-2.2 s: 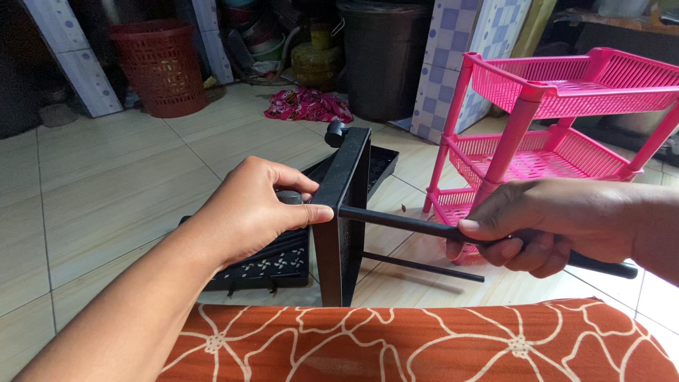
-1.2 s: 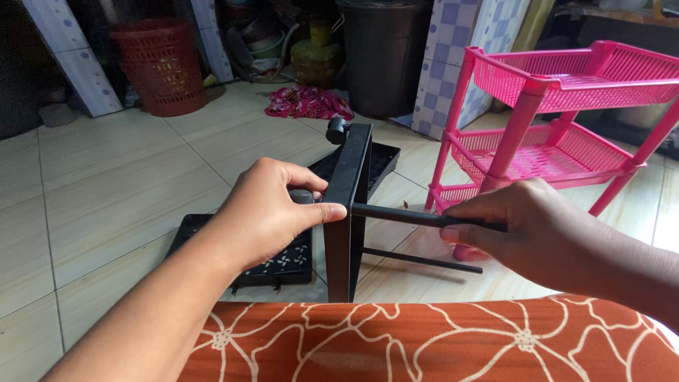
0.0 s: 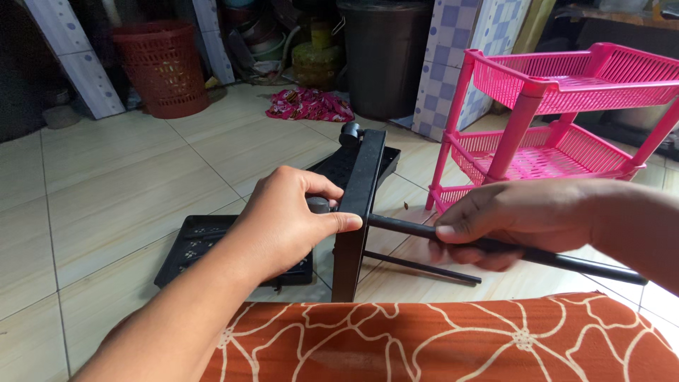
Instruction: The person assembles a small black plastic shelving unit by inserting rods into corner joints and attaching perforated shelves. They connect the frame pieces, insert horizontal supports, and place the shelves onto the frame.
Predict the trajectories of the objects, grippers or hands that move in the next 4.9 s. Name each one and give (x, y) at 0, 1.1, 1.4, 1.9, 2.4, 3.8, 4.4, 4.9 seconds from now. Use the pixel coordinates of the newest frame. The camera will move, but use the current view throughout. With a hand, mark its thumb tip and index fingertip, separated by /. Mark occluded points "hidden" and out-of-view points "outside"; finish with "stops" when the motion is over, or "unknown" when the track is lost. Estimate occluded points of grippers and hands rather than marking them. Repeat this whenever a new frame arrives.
black perforated tray with casters: (356, 212) (354, 180) (354, 192) (370, 188) (395, 175) (400, 178) (394, 181) (387, 186)
black rod: (504, 248) (455, 237) (463, 254) (464, 248) (493, 234) (491, 240) (487, 242) (479, 239)
black caster wheel: (317, 204) (308, 232) (322, 233) (337, 235) (338, 255) (363, 224) (354, 227) (355, 228)
left hand: (360, 226)/(342, 203) (359, 250)/(336, 228) (347, 237)/(341, 229) (300, 238)/(301, 243) (330, 262)/(333, 243) (367, 226)/(375, 211) (358, 230)/(371, 220) (355, 239)/(364, 212)
right hand: (438, 230)/(433, 258) (342, 185)/(341, 164) (341, 219)/(332, 181) (369, 216)/(364, 183) (398, 182)/(394, 156) (406, 178)/(404, 155) (397, 179)/(393, 154) (391, 178)/(384, 156)

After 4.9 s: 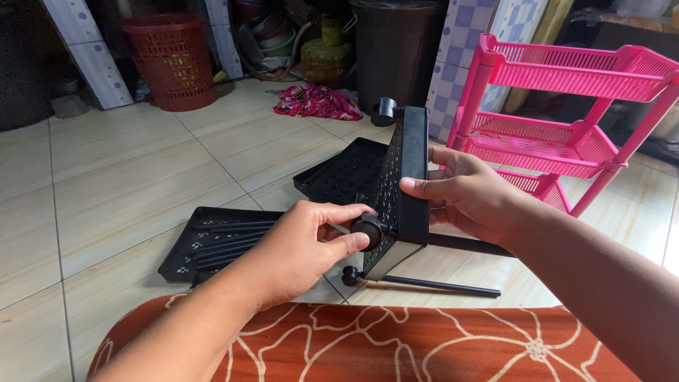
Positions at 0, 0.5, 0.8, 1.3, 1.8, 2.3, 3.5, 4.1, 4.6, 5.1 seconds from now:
black rod: (499, 248) (490, 248) (491, 249) (493, 250) (494, 256) (494, 256) (494, 258) (492, 262) stops
black caster wheel: (367, 232) (371, 245) (372, 246) (372, 247) (376, 229) (376, 243) (369, 249) (367, 239) (365, 250) (362, 262)
left hand: (367, 244)/(377, 215) (379, 252)/(392, 250) (376, 258)/(376, 228) (375, 224)/(375, 251) (377, 231)/(373, 223) (358, 263)/(378, 238) (370, 217)/(373, 261) (359, 214)/(370, 257) (356, 213)/(364, 269) (357, 217)/(359, 256)
right hand: (406, 181)/(398, 158) (399, 186)/(391, 158) (401, 187)/(393, 162) (405, 185)/(398, 162) (405, 190)/(400, 168) (402, 191)/(397, 170) (402, 193)/(396, 167) (398, 200)/(394, 171) (392, 201)/(385, 174) (393, 196)/(387, 171)

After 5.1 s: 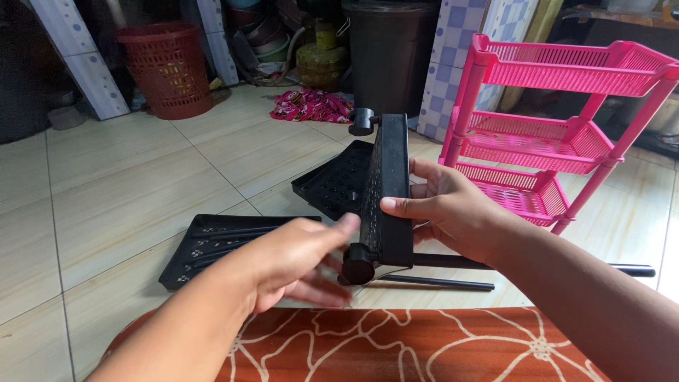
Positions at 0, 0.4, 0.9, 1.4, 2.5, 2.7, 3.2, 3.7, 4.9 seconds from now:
black perforated tray with casters: (388, 193) (386, 194) (388, 196) (387, 197) (362, 195) (358, 197) (373, 179) (372, 176) (343, 228)
black rod: (483, 263) (479, 264) (480, 268) (483, 267) (499, 266) (499, 264) (446, 246) (446, 231) (500, 286)
black caster wheel: (358, 265) (358, 258) (358, 254) (363, 275) (347, 284) (335, 275) (325, 230) (328, 216) (325, 323)
left hand: (352, 220)/(355, 259) (363, 240)/(365, 257) (335, 210)/(351, 277) (366, 268)/(365, 271) (271, 140)/(288, 167) (257, 221)/(257, 227) (296, 276)/(294, 270) (296, 239)/(291, 243) (332, 124)/(348, 145)
right hand: (386, 199)/(380, 174) (386, 204)/(378, 177) (386, 206)/(380, 180) (385, 212)/(377, 179) (353, 248)/(372, 228) (344, 232)/(351, 204) (357, 175)/(363, 163) (359, 165)/(364, 155) (335, 268)/(348, 238)

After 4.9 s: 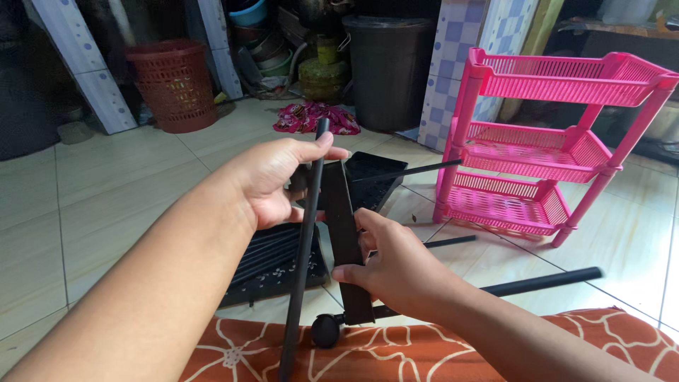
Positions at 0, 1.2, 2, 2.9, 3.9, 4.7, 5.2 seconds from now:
black perforated tray with casters: (342, 236) (326, 249) (323, 246) (325, 247) (318, 250) stops
black caster wheel: (326, 330) (298, 314) (286, 309) stops
black rod: (303, 249) (368, 233) (442, 202) (441, 191) (414, 201) (418, 208) (416, 197)
left hand: (330, 136)/(345, 156) (341, 217)/(286, 179) (326, 207)/(279, 189) (333, 211)/(286, 194) (330, 220)/(282, 203) (327, 225)/(278, 205) (325, 222)/(274, 202)
right hand: (335, 275)/(347, 246) (360, 169)/(353, 177) (374, 207)/(382, 188) (380, 213)/(381, 187) (390, 212)/(399, 205) (430, 220)/(427, 213) (452, 216)/(459, 188)

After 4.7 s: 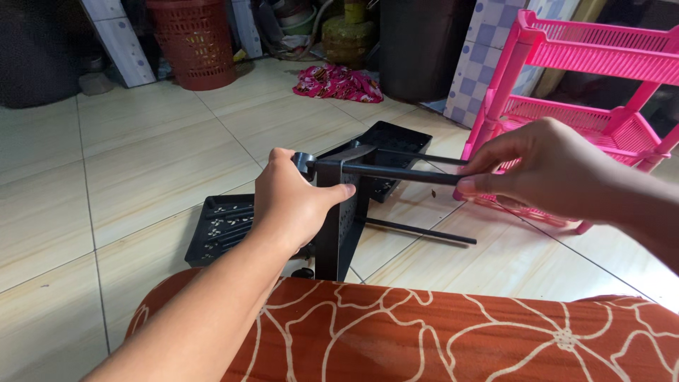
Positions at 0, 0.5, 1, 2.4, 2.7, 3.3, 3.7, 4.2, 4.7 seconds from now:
black rod: (451, 179) (449, 167) (474, 187) (441, 169) (443, 179) (437, 180) (452, 197) (426, 184) (441, 202)
left hand: (352, 190)/(302, 165) (350, 186)/(297, 161) (355, 193)/(301, 163) (337, 197)/(312, 169) (337, 200)/(314, 173) (338, 203)/(314, 173) (335, 208)/(313, 178) (334, 203)/(310, 173) (332, 211)/(312, 177)
right hand: (464, 193)/(459, 186) (489, 190)/(501, 161) (494, 183)/(505, 198) (485, 188)/(467, 159) (487, 187)/(485, 191) (471, 196)/(463, 178) (483, 190)/(484, 214) (460, 205)/(470, 187) (461, 207)/(484, 224)

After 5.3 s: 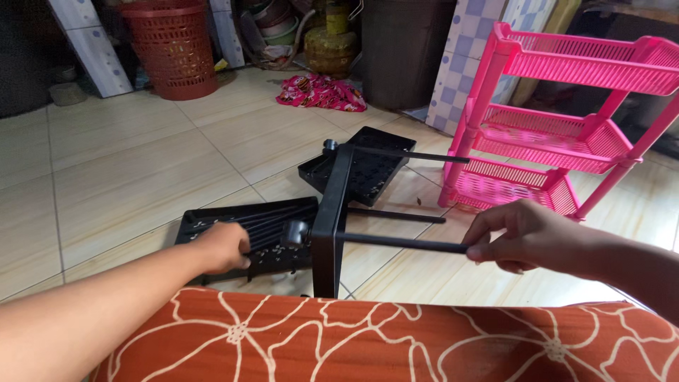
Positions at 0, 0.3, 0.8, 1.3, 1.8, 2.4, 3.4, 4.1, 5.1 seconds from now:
black perforated tray with casters: (331, 223) (324, 220) (284, 214) (220, 205) (216, 202) (223, 192) stops
black rod: hidden hidden hidden hidden (222, 283) (268, 287) (268, 287) hidden hidden
black caster wheel: (267, 286) (261, 285) (251, 283) hidden hidden hidden hidden hidden hidden
black rod: (419, 244) (402, 264) (339, 251) (249, 244) (233, 240) (289, 254) stops
black perforated tray of rods: (253, 240) (254, 236) (205, 237) (125, 261) (116, 269) stops
black perforated tray: (363, 166) (363, 166) (363, 166) (363, 166) (363, 166) (363, 166) (404, 127) (577, 185) (492, 203)
left hand: (248, 264)/(247, 248) (226, 276)/(223, 269) (184, 275)/(177, 274) (137, 293)/(129, 291) (127, 236)/(121, 242) (325, 183)/(327, 180) (349, 184)/(348, 181) (360, 203)/(359, 196) (425, 261)/(384, 229)
right hand: (466, 254)/(470, 253) (444, 269)/(439, 258) (381, 263)/(383, 257) (286, 259)/(287, 252) (274, 255)/(280, 246) (410, 249)/(406, 256) (405, 255)/(402, 263) (428, 262)/(440, 191) (461, 125)/(462, 133)

